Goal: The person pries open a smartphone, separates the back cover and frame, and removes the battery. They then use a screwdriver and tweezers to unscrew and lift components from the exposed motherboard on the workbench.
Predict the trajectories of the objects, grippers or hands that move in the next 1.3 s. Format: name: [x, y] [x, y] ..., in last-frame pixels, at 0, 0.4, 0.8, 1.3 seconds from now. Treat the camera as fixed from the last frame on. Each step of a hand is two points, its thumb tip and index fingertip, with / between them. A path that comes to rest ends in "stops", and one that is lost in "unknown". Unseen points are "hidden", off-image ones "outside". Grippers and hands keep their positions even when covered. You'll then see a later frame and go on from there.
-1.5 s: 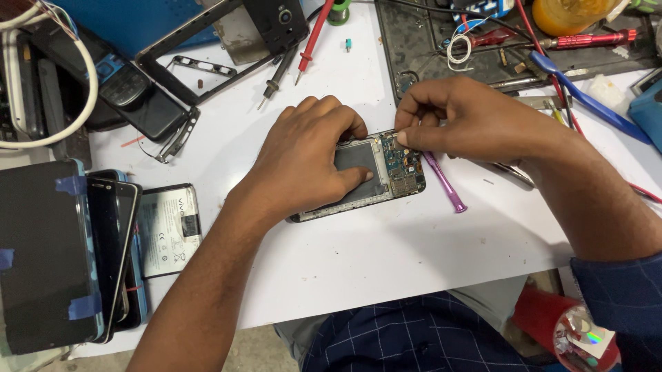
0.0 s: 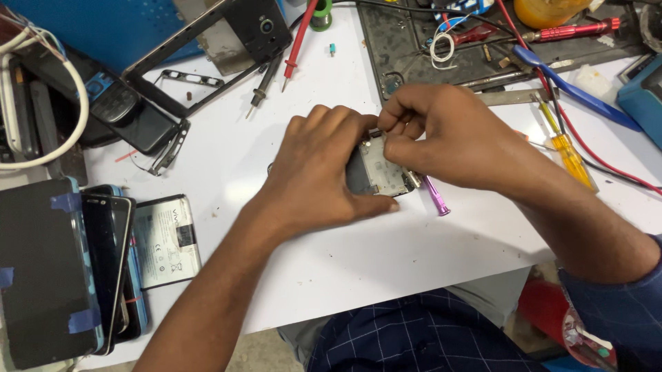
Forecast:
small blue phone motherboard: [398, 160] [397, 171] [391, 173] [394, 177]
purple precision screwdriver: [429, 188] [429, 188] [429, 188] [453, 136]
left hand: [389, 214]/[373, 131] [403, 199]/[381, 145] [367, 176]/[384, 145] [365, 173]/[381, 157]
right hand: [394, 146]/[390, 132] [404, 148]/[410, 136] [432, 193]/[443, 166] [425, 176]/[425, 159]

